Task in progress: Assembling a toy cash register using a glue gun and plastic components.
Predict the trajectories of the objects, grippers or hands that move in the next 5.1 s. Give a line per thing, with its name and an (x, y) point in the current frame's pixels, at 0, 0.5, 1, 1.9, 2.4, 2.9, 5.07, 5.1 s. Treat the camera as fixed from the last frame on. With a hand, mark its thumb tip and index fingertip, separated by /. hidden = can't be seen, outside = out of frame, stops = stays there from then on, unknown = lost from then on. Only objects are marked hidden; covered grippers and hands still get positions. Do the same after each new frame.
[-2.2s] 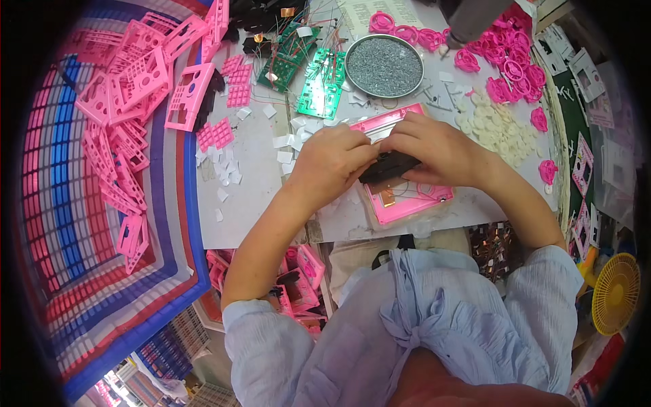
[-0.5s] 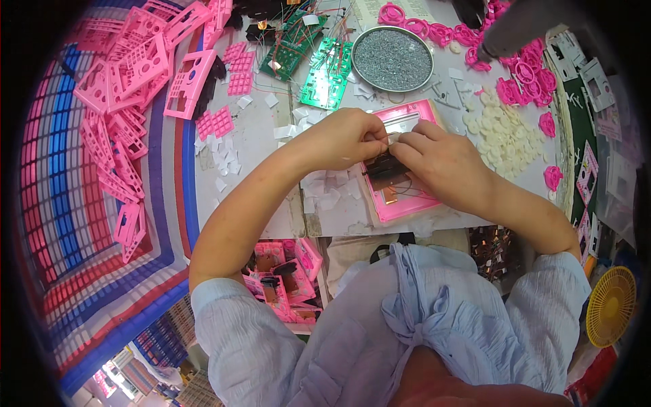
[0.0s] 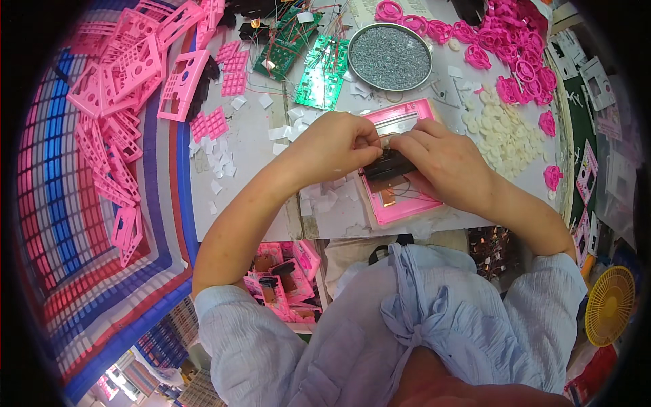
black plastic roller mechanism: (390, 166) (389, 167) (382, 175) (384, 173) (404, 159) (404, 159) hidden hidden
gray electric screwdriver: (492, 15) (492, 15) (492, 15) (492, 15) (492, 15) (524, 24) (509, 191) (507, 189)
left hand: (375, 153)/(370, 151) (382, 153)/(377, 153) (381, 153)/(378, 155) (387, 150)/(381, 152) (387, 51)/(377, 48) (388, 52)/(378, 49) (401, 179)/(389, 163) (401, 178)/(389, 164)
right hand: (413, 172)/(393, 143) (413, 172)/(395, 146) (415, 176)/(401, 160) (408, 177)/(403, 152) unknown

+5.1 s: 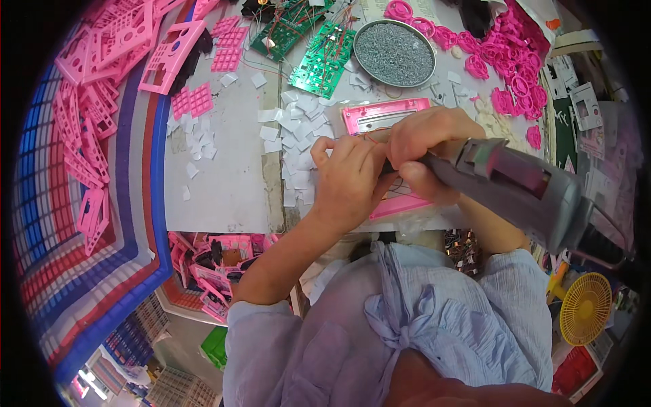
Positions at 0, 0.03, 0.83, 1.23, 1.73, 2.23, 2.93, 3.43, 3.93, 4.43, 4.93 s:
pink toy panel with fitted circuit board: (393, 160) (393, 160) (393, 160) (393, 160) (393, 160) (393, 160) (393, 160) (393, 160) (393, 160) (241, 294) hidden
black plastic roller mechanism: hidden hidden (392, 116) (381, 116) (381, 117) (415, 111) (415, 111) (417, 112) (420, 116) (230, 276) hidden
gray electric screwdriver: (514, 191) (513, 190) hidden hidden (535, 74) (496, 18) (565, 126) (507, 58) (474, 43) (560, 35) (560, 35)
magenta ring knob: hidden hidden hidden hidden hidden hidden hidden hidden hidden (469, 72) (408, 157)
left hand: (393, 174)/(385, 157) (394, 174)/(385, 158) (382, 164)/(356, 117) (386, 161)/(370, 119) (378, 61)/(370, 57) (392, 44)/(384, 43) (412, 148)/(414, 140) (401, 129)/(395, 111) (402, 128)/(403, 105) (232, 291)/(224, 266) (408, 213)/(407, 175)
right hand: (398, 166)/(406, 153) (395, 166)/(404, 153) (404, 111)/(412, 110) (412, 128)/(401, 107) (409, 128)/(396, 105) (498, 50)/outside (504, 134)/(495, 87) (433, 62)/(437, 48) (399, 70)/(397, 52) (478, 72)/(477, 67) (414, 154)/(414, 147)

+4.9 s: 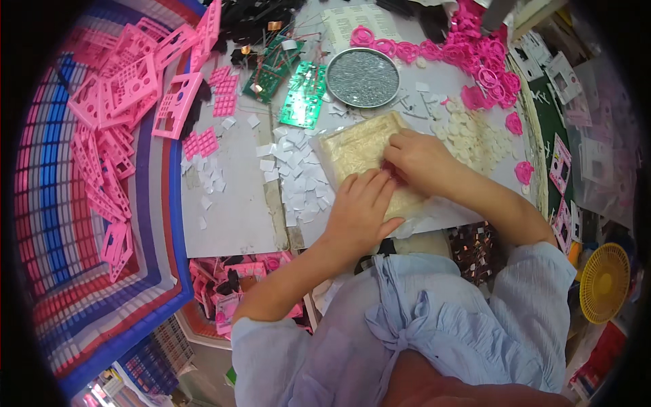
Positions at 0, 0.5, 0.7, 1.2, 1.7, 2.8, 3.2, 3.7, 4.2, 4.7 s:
pink toy panel with keypad holes: (176, 105) (176, 105) (185, 95) (359, 153) (325, 171) (355, 186) (373, 164) (366, 171) (358, 182) (341, 165)
printed cartoon faceplate card: (560, 164) (560, 164) (560, 164) (560, 164) (557, 169) (335, 193) (313, 170) (350, 186) (351, 200) (339, 181)
left hand: (398, 220)/(391, 186) (219, 104)/(184, 95) (194, 115)/(154, 97) (351, 210)/(283, 135) (293, 179)/(248, 139) (295, 199)/(298, 196) (332, 203)/(247, 148) (357, 203)/(293, 149) (291, 165)/(294, 154) (265, 155)/(287, 154)
right hand: (397, 166)/(395, 160) (421, 160)/(419, 152) (423, 169)/(418, 160) (370, 200)/(360, 163) (566, 168)/(571, 167) (391, 195)/(377, 165) (384, 176)/(366, 165) (375, 213)/(355, 166) (374, 210)/(348, 171) (388, 218)/(368, 180)

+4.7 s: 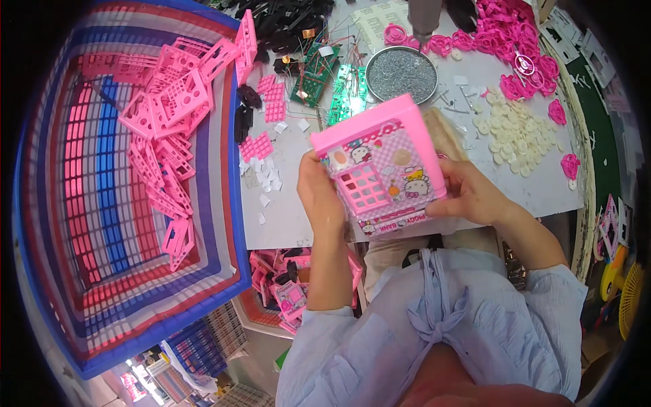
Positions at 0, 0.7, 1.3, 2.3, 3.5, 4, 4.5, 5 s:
gray electric screwdriver: (425, 15) (425, 15) (425, 15) (425, 15) (425, 15) (482, 53) (556, 138) (538, 145)
pink toy panel with keypad holes: (380, 165) (397, 153) (421, 166) stops
printed cartoon faceplate card: (380, 180) (410, 174) hidden hidden hidden hidden hidden hidden
left hand: (311, 159)/(333, 157) (348, 172)/(354, 163) (395, 221)/(408, 191) (435, 168)/(436, 171) (400, 101)/(394, 95) (395, 71)/(390, 76) (444, 186)/(443, 182) (440, 184)/(435, 169)
right hand: (429, 215)/(410, 178) (448, 190)/(428, 158) (449, 161)/(432, 133) (445, 156)/(441, 147) (443, 163)/(441, 146) outside (486, 172)/(468, 122) (458, 172)/(455, 142)

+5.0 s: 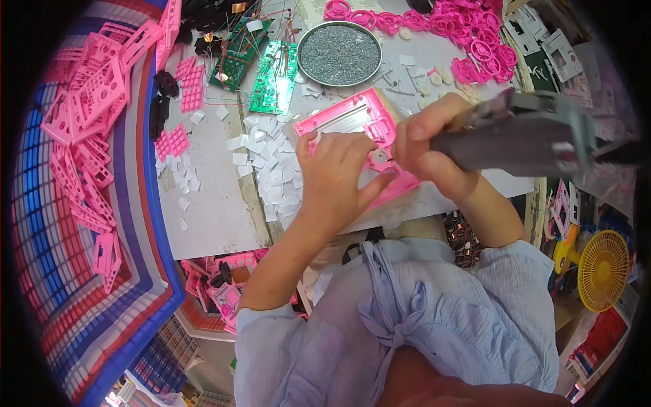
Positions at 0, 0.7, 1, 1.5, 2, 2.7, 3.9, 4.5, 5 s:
gray electric screwdriver: (514, 140) (444, 93) (531, 45) (525, 16) outside outside stops
pink button keypad: (192, 90) (192, 90) (192, 90) (192, 90) (187, 90) (311, 181) hidden hidden (339, 163)
green and brown wired circuit board: (271, 96) (271, 96) (271, 96) (271, 96) (271, 96) (271, 96) (271, 99) (218, 97) (243, 103)
left hand: (382, 174)/(377, 158) (374, 179)/(379, 164) (261, 121)/(253, 113) (217, 116)/(212, 123) (200, 99)/(184, 104) (329, 190)/(308, 166) (265, 98)/(249, 115) (215, 75)/(198, 85) (237, 164)/(222, 155)
right hand: (415, 166)/(412, 131) (383, 147)/(374, 124) (480, 45)/(466, 19) (474, 34)/(480, 6) (483, 39)/(493, 12) (316, 207)/(318, 168) (356, 227)/(333, 161) (356, 222)/(328, 168) (256, 90)/(247, 93)

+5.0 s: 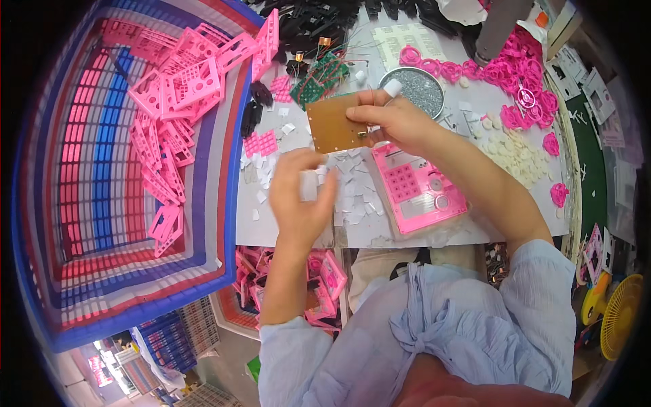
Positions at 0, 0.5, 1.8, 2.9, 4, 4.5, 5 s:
gray electric screwdriver: (500, 27) (500, 27) (500, 27) (500, 27) (500, 27) (500, 27) (497, 60)
green and brown wired circuit board: (339, 123) (340, 172) (383, 224) (403, 183) (401, 183) (406, 173) (406, 173)
left hand: (324, 168)/(316, 158) (334, 173)/(329, 161) (381, 230)/(381, 228) (404, 267)/(407, 238) (416, 102)/(413, 98) (406, 81)/(401, 81) (411, 80)/(407, 82)
right hand: (346, 116)/(337, 117) (390, 142)/(385, 147) (532, 181)/(530, 176) (404, 179)/(396, 164) (416, 207)/(405, 179) (444, 156)/(433, 130) (477, 72)/(454, 36)

